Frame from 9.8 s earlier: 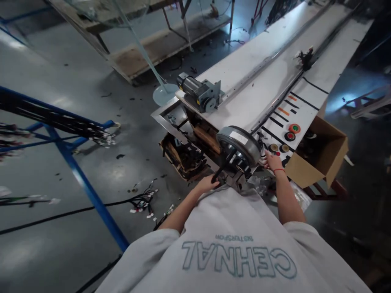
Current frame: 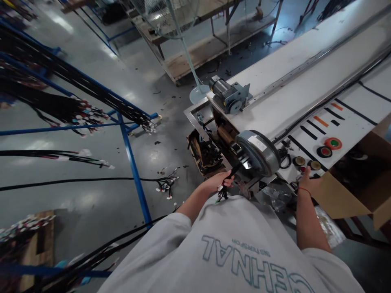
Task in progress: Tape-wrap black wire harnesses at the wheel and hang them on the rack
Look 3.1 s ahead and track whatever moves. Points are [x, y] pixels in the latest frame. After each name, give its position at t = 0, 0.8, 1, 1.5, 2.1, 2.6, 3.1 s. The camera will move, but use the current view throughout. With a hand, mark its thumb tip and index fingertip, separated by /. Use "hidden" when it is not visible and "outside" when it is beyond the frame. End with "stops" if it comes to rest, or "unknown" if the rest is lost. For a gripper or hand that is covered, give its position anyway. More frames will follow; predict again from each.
black wire harness with white connectors: [233, 172] [232, 168] [233, 169] [234, 168] [233, 160] [234, 163] [267, 146]
left hand: [234, 170]/[232, 179] [235, 156]/[230, 152] [233, 157]/[234, 158] [238, 163]/[240, 168] [232, 150]/[225, 145] [234, 156]/[232, 158] [245, 163]/[238, 158]

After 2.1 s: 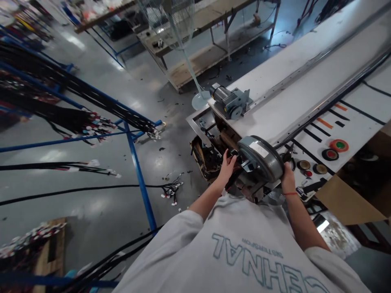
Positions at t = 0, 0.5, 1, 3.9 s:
black wire harness with white connectors: [236, 165] [237, 168] [270, 150] [216, 202]
left hand: [234, 155]/[227, 150] [237, 162]/[235, 163] [248, 168]/[241, 163] [199, 224]/[194, 219]
right hand: [286, 162]/[276, 167] [281, 164]/[275, 168] [278, 154]/[282, 155] [221, 224]/[225, 219]

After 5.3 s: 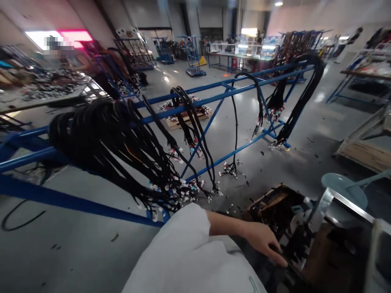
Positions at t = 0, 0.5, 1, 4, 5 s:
black wire harness with white connectors: [285, 260] [258, 209] [252, 173] hidden hidden
left hand: [279, 272]/[268, 262] [255, 219]/[251, 216] [253, 157]/[252, 160] [240, 141]/[245, 155] outside

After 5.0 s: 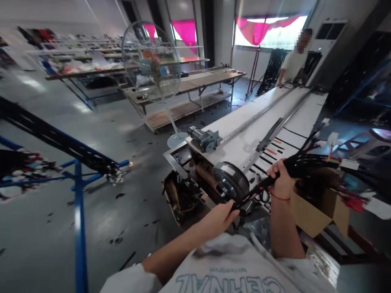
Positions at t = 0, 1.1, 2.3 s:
black wire harness with white connectors: [266, 184] [251, 218] [222, 213]
left hand: [243, 211]/[236, 216] [236, 234]/[230, 258] unknown
right hand: [281, 159]/[284, 164] [267, 172]/[262, 187] [209, 224]/[212, 230]

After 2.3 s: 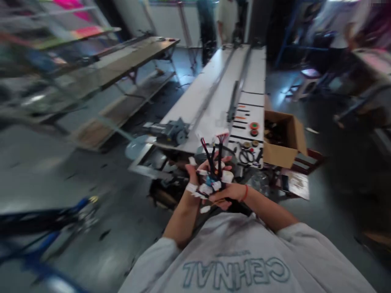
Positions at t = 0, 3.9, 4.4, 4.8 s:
black wire harness with white connectors: [220, 186] [200, 174] stops

